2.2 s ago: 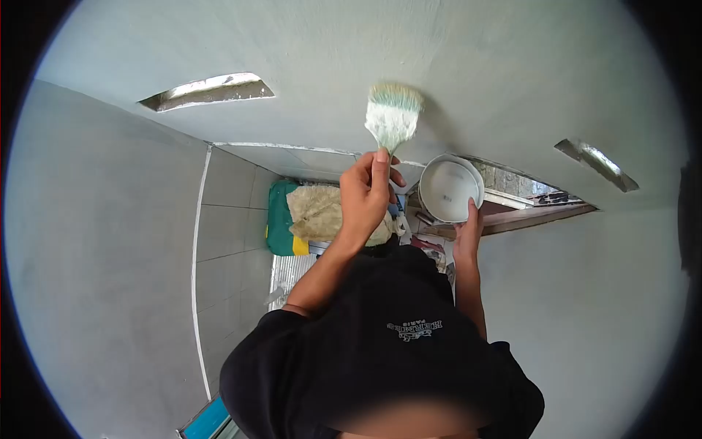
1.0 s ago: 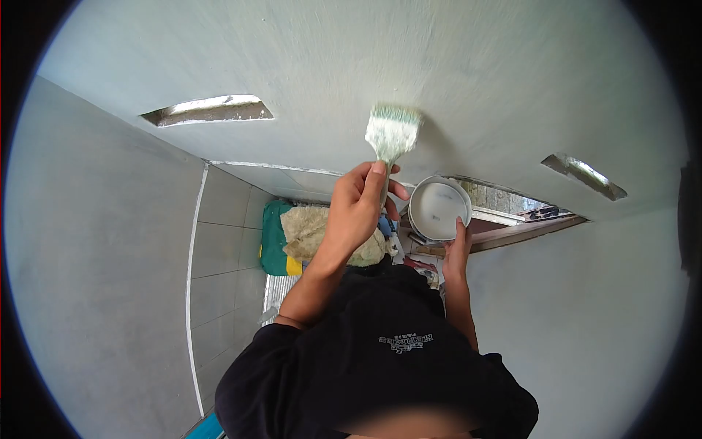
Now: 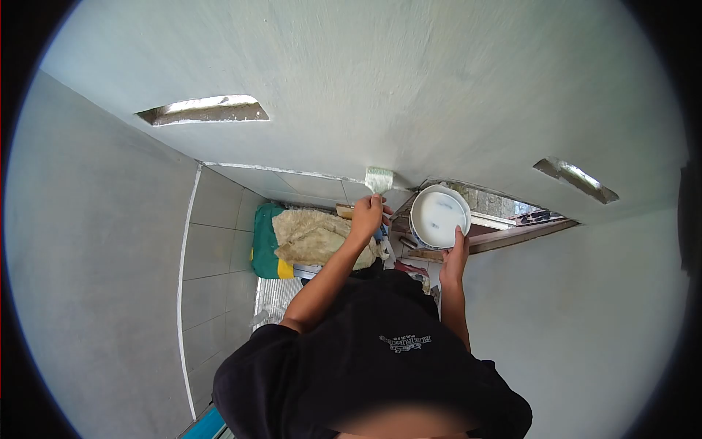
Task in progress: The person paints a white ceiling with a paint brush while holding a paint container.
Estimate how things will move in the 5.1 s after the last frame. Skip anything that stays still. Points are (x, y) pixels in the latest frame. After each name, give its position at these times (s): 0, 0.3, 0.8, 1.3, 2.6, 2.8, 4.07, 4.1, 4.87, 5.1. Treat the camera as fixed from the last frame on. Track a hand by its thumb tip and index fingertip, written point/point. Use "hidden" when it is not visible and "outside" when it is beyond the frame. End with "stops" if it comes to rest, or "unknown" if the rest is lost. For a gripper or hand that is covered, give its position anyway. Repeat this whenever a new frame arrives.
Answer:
paint brush with red handle tip: (377, 188) (381, 142) (370, 190) (366, 171) (385, 159) (386, 136) (345, 183) (344, 182) (395, 203) (395, 203)
round white paint container: (440, 217) (437, 213) (428, 215) (427, 212) (430, 216) (432, 213) (414, 211) (413, 211) (402, 220) (399, 221)
left hand: (376, 192)/(385, 201) (376, 163)/(392, 171) (367, 201)/(371, 207) (356, 180)/(372, 191) (372, 174)/(389, 186) (381, 157)/(395, 162) (333, 194)/(332, 183) (331, 190)/(330, 180) (404, 193)/(388, 194) (402, 195)/(387, 194)
right hand: (460, 228)/(458, 224) (455, 225)/(454, 223) (449, 224)/(447, 220) (447, 220)/(446, 218) (450, 225)/(447, 224) (450, 224)/(448, 222) (436, 221)/(431, 213) (435, 220)/(429, 211) (424, 224)/(419, 218) (420, 224)/(415, 220)

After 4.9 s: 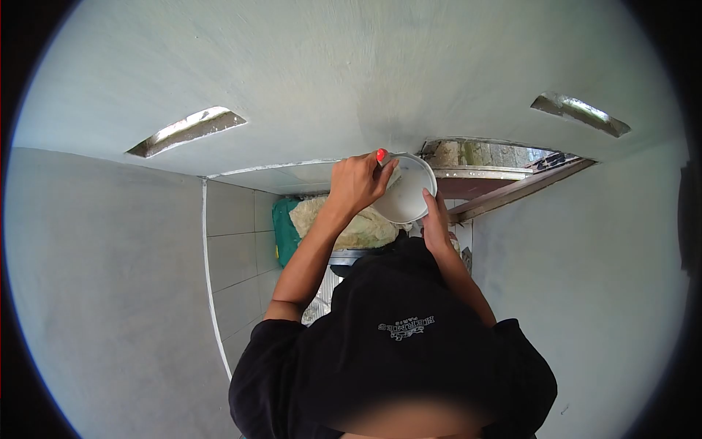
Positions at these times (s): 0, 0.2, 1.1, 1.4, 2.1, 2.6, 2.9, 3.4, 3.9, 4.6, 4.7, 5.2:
paint brush with red handle tip: (388, 173) (388, 174) (371, 183) (364, 190) (359, 111) (347, 121) (271, 4) (371, 126) (336, 98) (384, 130) (386, 154) outside
round white paint container: (405, 189) (403, 191) (407, 183) (416, 177) (413, 179) (417, 176) (413, 177) (424, 179) (416, 179) (427, 179) (430, 177) (421, 174)
left hand: (395, 162)/(380, 166) (393, 164)/(379, 167) (359, 175)/(361, 187) (345, 203)/(352, 211) (359, 143)/(362, 136) (349, 135)/(370, 136) (260, 40)/(334, 30) (373, 158)/(382, 151) (341, 114)/(367, 115) (389, 163)/(398, 159) (387, 169)/(395, 169) outside
right hand: (428, 189)/(422, 184) (424, 190)/(420, 186) (429, 187)/(425, 182) (438, 183)/(436, 177) (433, 185)/(433, 178) (439, 181)/(437, 175) (436, 183)/(434, 176) (443, 186)/(442, 180) (437, 184)/(437, 178) (448, 186)/(447, 181) (449, 184)/(448, 180) (442, 181)/(441, 176)

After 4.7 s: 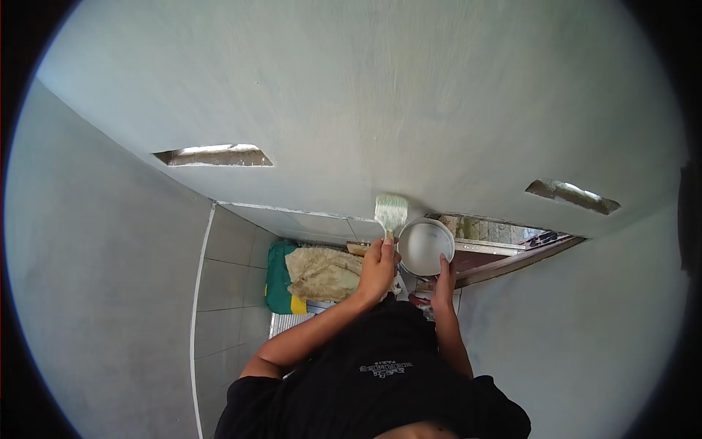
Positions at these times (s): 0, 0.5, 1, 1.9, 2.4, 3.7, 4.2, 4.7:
paint brush with red handle tip: (391, 222) (331, 85) (384, 188) outside (395, 235) (370, 34) (394, 8) outside
round white paint container: (426, 247) (418, 243) (427, 249) (416, 242) (425, 242) (411, 244) stops
left hand: (389, 235)/(397, 236) (319, 107)/(375, 103) (386, 222)/(396, 217) outside (393, 247)/(404, 247) (354, 42)/(352, 25) (396, 88)/(430, 80) outside
right hand: (442, 255)/(442, 251) (436, 251)/(437, 247) (443, 259)/(443, 255) (434, 251)/(436, 246) (442, 251)/(444, 245) (429, 252)/(433, 249) stops

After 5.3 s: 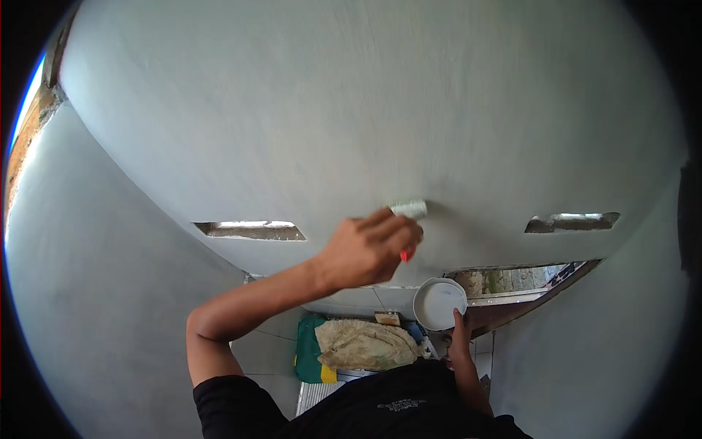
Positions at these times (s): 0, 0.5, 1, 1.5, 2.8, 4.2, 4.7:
paint brush with red handle tip: (408, 216) (409, 102) (400, 76) (431, 251) (346, 294) (262, 330) (287, 343)
round white paint container: (440, 304) (437, 304) (444, 305) (450, 307) (390, 339) (310, 342) (318, 342)
left hand: (404, 242)/(413, 232) (420, 143)/(424, 143) (418, 85)/(426, 75) (429, 284)/(444, 281) (342, 315)/(349, 308) (264, 327)/(264, 324) (287, 344)/(287, 341)
right hand: (456, 310)/(459, 307) (453, 310)/(457, 308) (460, 311)/(462, 309) (464, 313)/(466, 312) (404, 348)/(412, 345) (327, 341)/(328, 337) (336, 344)/(337, 340)

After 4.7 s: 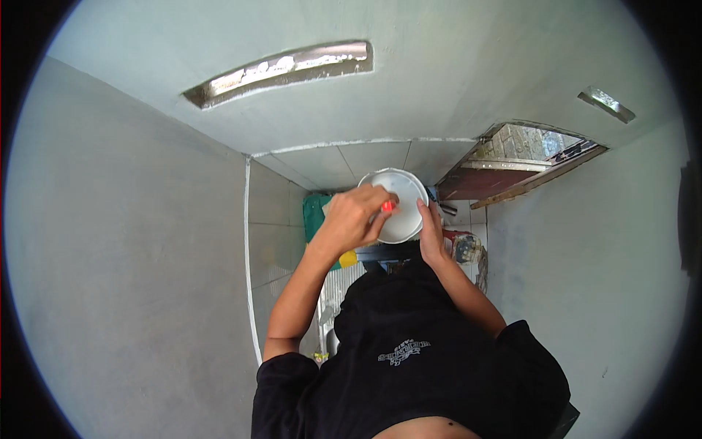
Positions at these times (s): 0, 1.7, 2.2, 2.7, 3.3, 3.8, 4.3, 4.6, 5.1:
round white paint container: (393, 205) (451, 162) (446, 170) (449, 172) (453, 175) (462, 174) (466, 174) (455, 175) (458, 178)
right hand: (423, 201)/(413, 199) (472, 165)/(463, 169) (459, 177)/(459, 173) unknown

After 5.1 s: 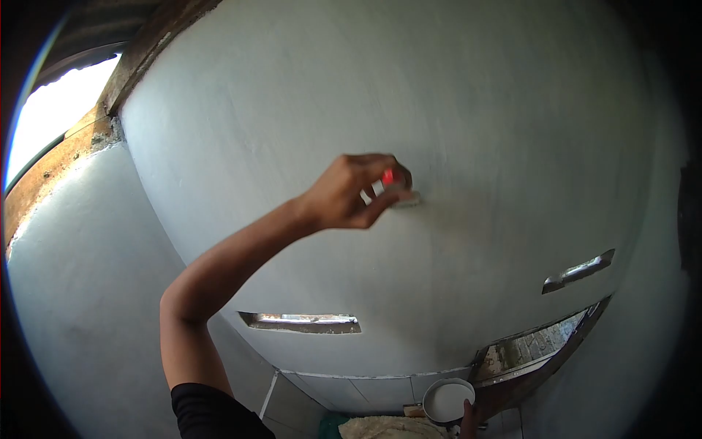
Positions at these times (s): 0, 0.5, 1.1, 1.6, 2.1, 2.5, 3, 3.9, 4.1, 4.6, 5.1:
paint brush with red handle tip: (395, 188) (319, 32) (298, 37) (360, 25) (394, 139) (402, 214) (363, 172) (396, 378) (408, 382) (410, 392) (409, 387)
round white paint container: (448, 401) (447, 406) (447, 401) (447, 397) (453, 402) (447, 403) (443, 401) (419, 398) (415, 399) (423, 396) (424, 392)
left hand: (400, 183)/(398, 174) (329, 32)/(327, 28) (290, 20)/(286, 15) (370, 43)/(371, 34) (396, 142)/(403, 136) (412, 240)/(408, 236) (383, 204)/(379, 197) (400, 367)/(399, 366) (414, 372)/(411, 371) (416, 392)/(415, 388) (410, 388)/(413, 381)

